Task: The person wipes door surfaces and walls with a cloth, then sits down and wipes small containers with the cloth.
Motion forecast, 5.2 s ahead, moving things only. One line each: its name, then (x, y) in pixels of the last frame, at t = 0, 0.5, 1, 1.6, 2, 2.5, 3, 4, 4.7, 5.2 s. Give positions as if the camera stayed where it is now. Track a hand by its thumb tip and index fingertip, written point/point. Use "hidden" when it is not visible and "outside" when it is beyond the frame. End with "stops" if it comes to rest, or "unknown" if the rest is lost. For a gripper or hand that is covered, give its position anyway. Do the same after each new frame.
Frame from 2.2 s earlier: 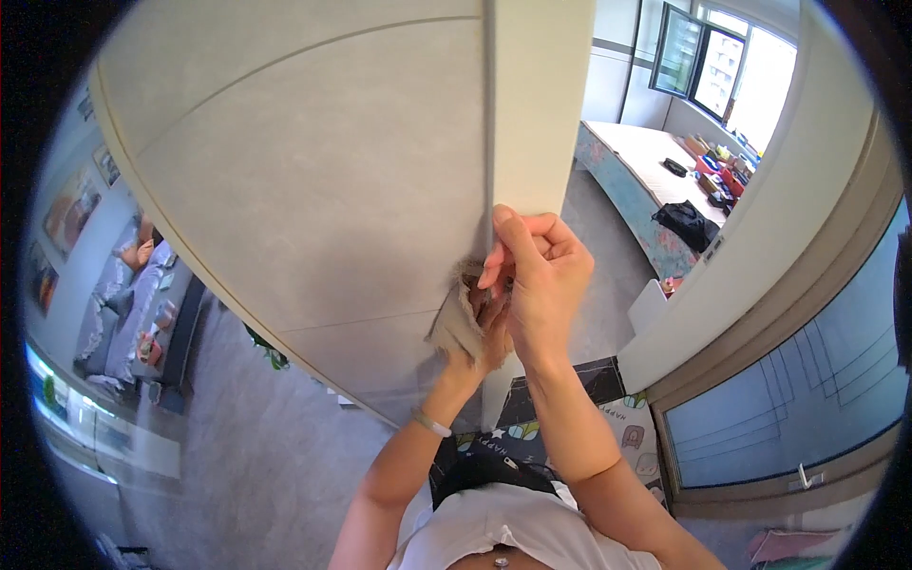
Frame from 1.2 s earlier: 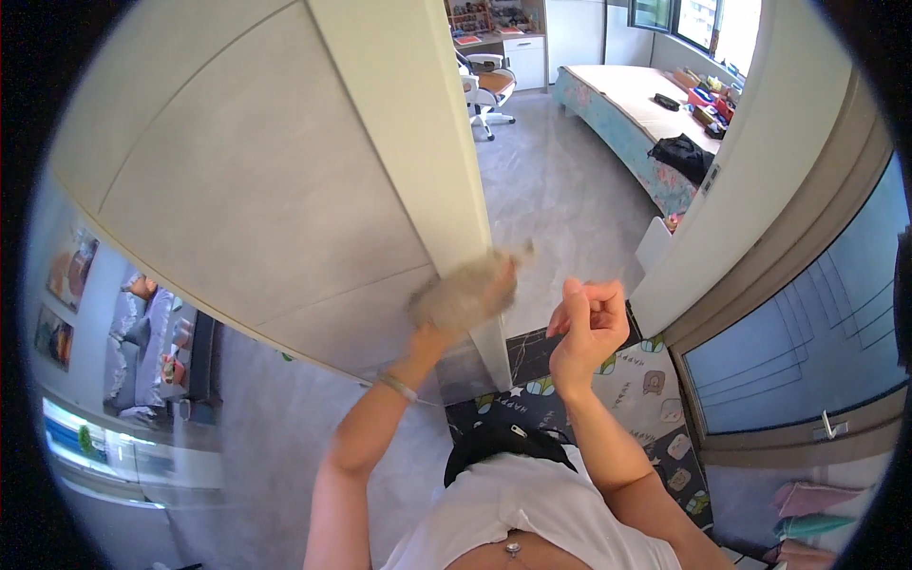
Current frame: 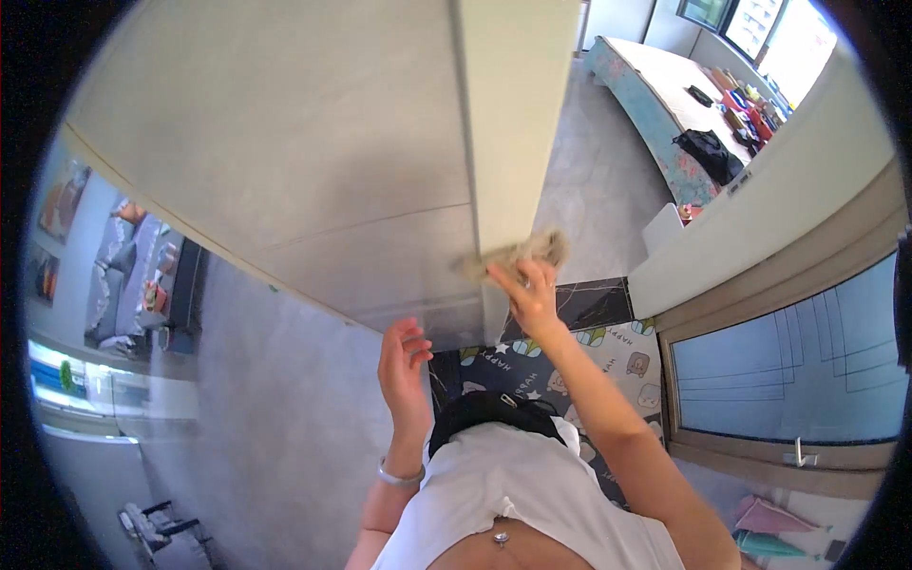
beige cleaning cloth: (524, 256) (492, 274) (491, 243) outside hidden hidden hidden hidden hidden hidden
left hand: (396, 340)/(413, 321) (386, 359)/(405, 346) (366, 385)/(386, 374) (377, 364)/(401, 355) (381, 349)/(404, 343) (381, 316)/(400, 310) (384, 305)/(404, 296) (319, 338)/(342, 332) (323, 358)/(347, 356) (344, 332)/(370, 330)
right hand: (516, 286)/(493, 267) (510, 295)/(492, 273) (527, 263)/(503, 239) (547, 19)/outside unknown

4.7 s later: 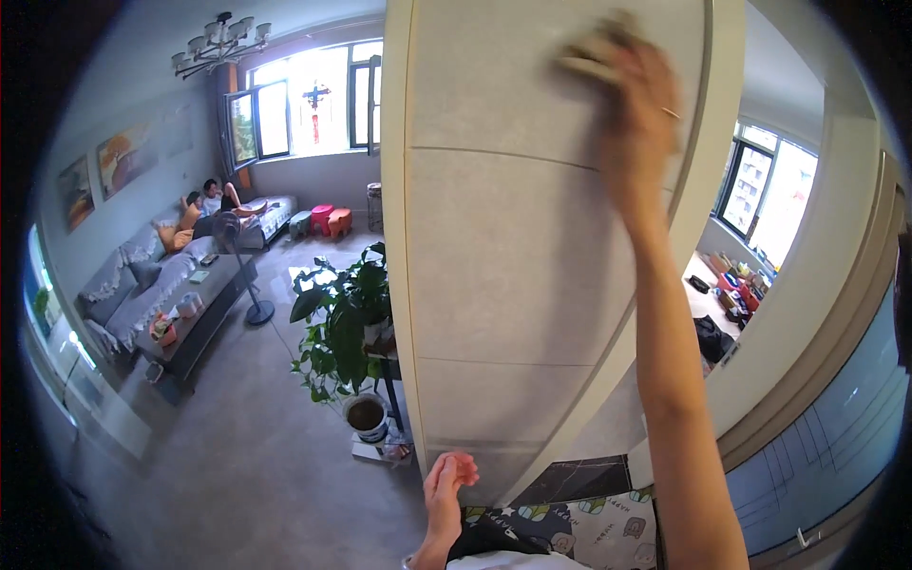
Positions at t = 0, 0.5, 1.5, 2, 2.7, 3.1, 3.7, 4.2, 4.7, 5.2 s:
beige cleaning cloth: (606, 60) (444, 30) (522, 92) (539, 367) (507, 388) (532, 434) (453, 442) (639, 308) (638, 264) (617, 324)
left hand: (447, 458)/(467, 460) (468, 441)/(486, 445) (459, 440)/(476, 446) (445, 443)/(463, 448) (425, 460)/(443, 464) (419, 460)/(436, 463) (386, 473)/(402, 474) (434, 452)/(448, 456) (556, 434)/(566, 438) (632, 411)/(625, 393)
right hand: (625, 110)/(612, 55) (479, 60)/(428, 16) (578, 60)/(546, 27) (557, 373)/(544, 357) (535, 398)/(519, 387) (544, 443)/(534, 436) (463, 456)/(454, 448) (633, 346)/(636, 329) (630, 300)/(636, 281) (615, 339)/(625, 327)

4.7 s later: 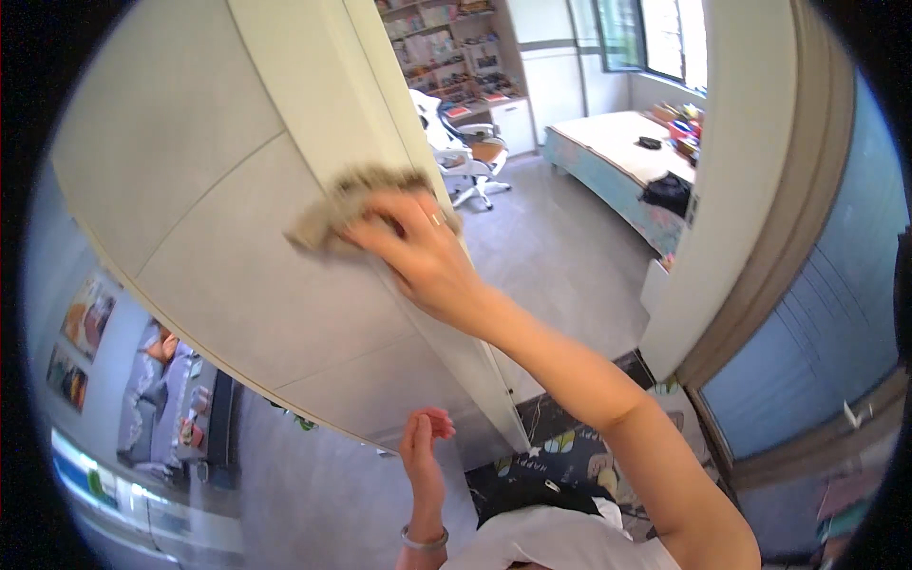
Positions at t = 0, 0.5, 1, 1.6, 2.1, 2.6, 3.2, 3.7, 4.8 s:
beige cleaning cloth: (363, 208) (417, 275) (462, 200) (429, 33) (393, 246) (364, 180) (374, 204) (369, 215) (389, 286)
left hand: (418, 417)/(439, 416) (470, 380)/(459, 357) (512, 232)/(444, 210) outside (400, 224)/(362, 209) (375, 187)/(373, 143) (388, 207)/(385, 164) (388, 225)/(371, 183) (406, 291)/(389, 250)
right hand: (389, 251)/(356, 235) (432, 290)/(427, 274) (481, 200)/(480, 196) (484, 182)/(491, 204) (512, 245)/(527, 259) (521, 249)/(535, 261) (526, 253)/(542, 264) (535, 264)/(551, 274) (530, 283)/(546, 292)

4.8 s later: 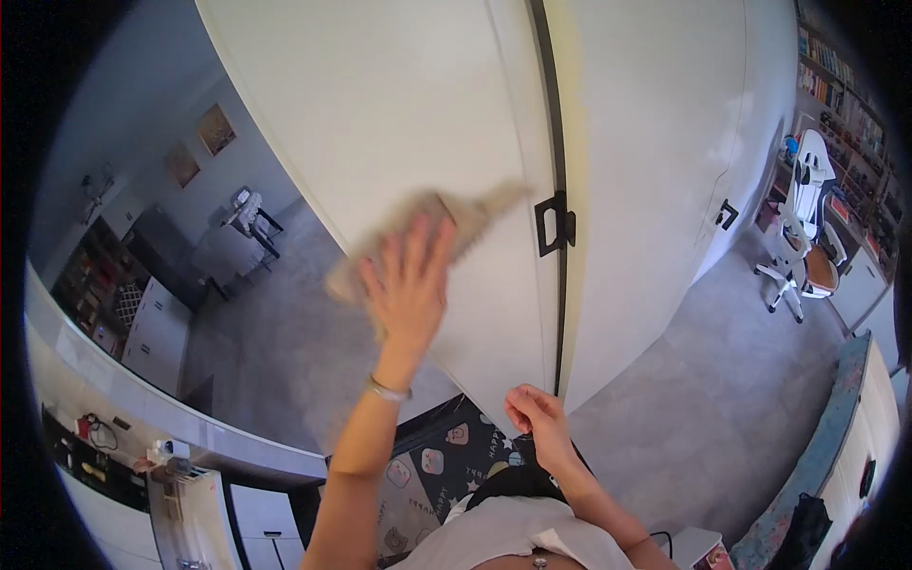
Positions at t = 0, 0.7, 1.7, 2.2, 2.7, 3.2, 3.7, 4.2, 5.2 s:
beige cleaning cloth: (413, 249) (533, 251) (463, 313) (366, 87) (488, 215) (510, 263) (520, 268) (491, 202) (514, 319)
left hand: (437, 264)/(448, 228) (523, 253)/(548, 229) (465, 322)/(486, 298) (420, 136)/(411, 81) (512, 240)/(523, 200) (519, 290)/(526, 268) (529, 296)/(538, 271) (476, 188)/(477, 147) (529, 322)/(548, 294)
right hand: (517, 391)/(513, 411) (515, 402)/(508, 420) (542, 416)/(531, 433) (533, 415)/(524, 431) (554, 417)/(543, 433) (564, 431)/(554, 447) (559, 437)/(550, 453) (572, 440)/(563, 454) (593, 448)/(587, 462)

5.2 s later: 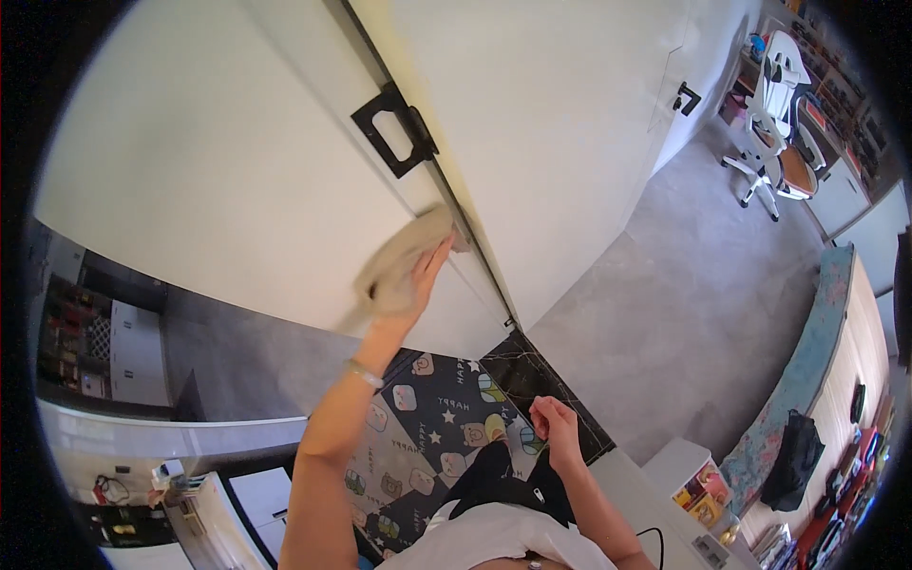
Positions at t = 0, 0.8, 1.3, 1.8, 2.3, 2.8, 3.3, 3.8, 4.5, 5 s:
beige cleaning cloth: (405, 261) (469, 303) (475, 313) (350, 316) (472, 340) (493, 343) (485, 276) (505, 329) (406, 299) (503, 273)
left hand: (428, 260)/(442, 221) (489, 306)/(496, 282) (483, 317)/(492, 298) (349, 303)/(331, 297) (466, 343)/(477, 331) (488, 346)/(499, 335) (475, 290)/(479, 277) (506, 337)/(517, 328) (420, 300)/(407, 295) (521, 284)/(517, 278)
right hand: (539, 397)/(535, 413) (540, 382)/(536, 394) (533, 367)/(531, 376) (519, 367)/(519, 376) (531, 371)/(530, 380) (545, 376)/(543, 383) (531, 371)/(530, 380) (550, 379)/(547, 386) (528, 366)/(526, 374) (538, 368)/(536, 376)

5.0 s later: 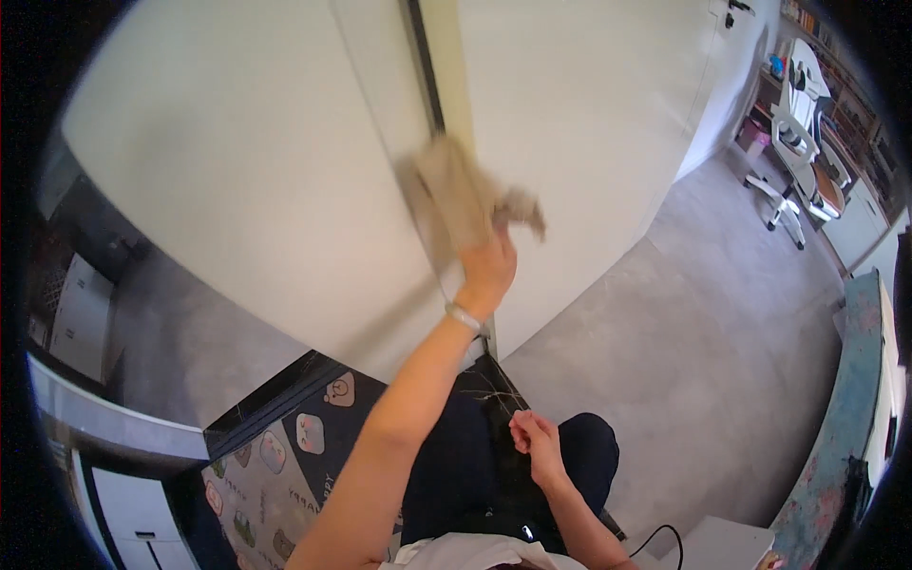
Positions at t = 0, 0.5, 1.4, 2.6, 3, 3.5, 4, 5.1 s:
beige cleaning cloth: (463, 197) (500, 333) (658, 445) (614, 567) outside hidden hidden hidden
left hand: (498, 224)/(491, 213) (517, 357)/(512, 349) (595, 489)/(638, 470) (493, 480)/(497, 482) (504, 487)/(504, 486) (517, 498)/(518, 499) (521, 498)/(521, 498) (504, 499)/(506, 499)
right hand: (519, 412)/(513, 428) (546, 430)/(539, 444) (646, 478)/(635, 450) (599, 567)/(622, 567) outside unknown

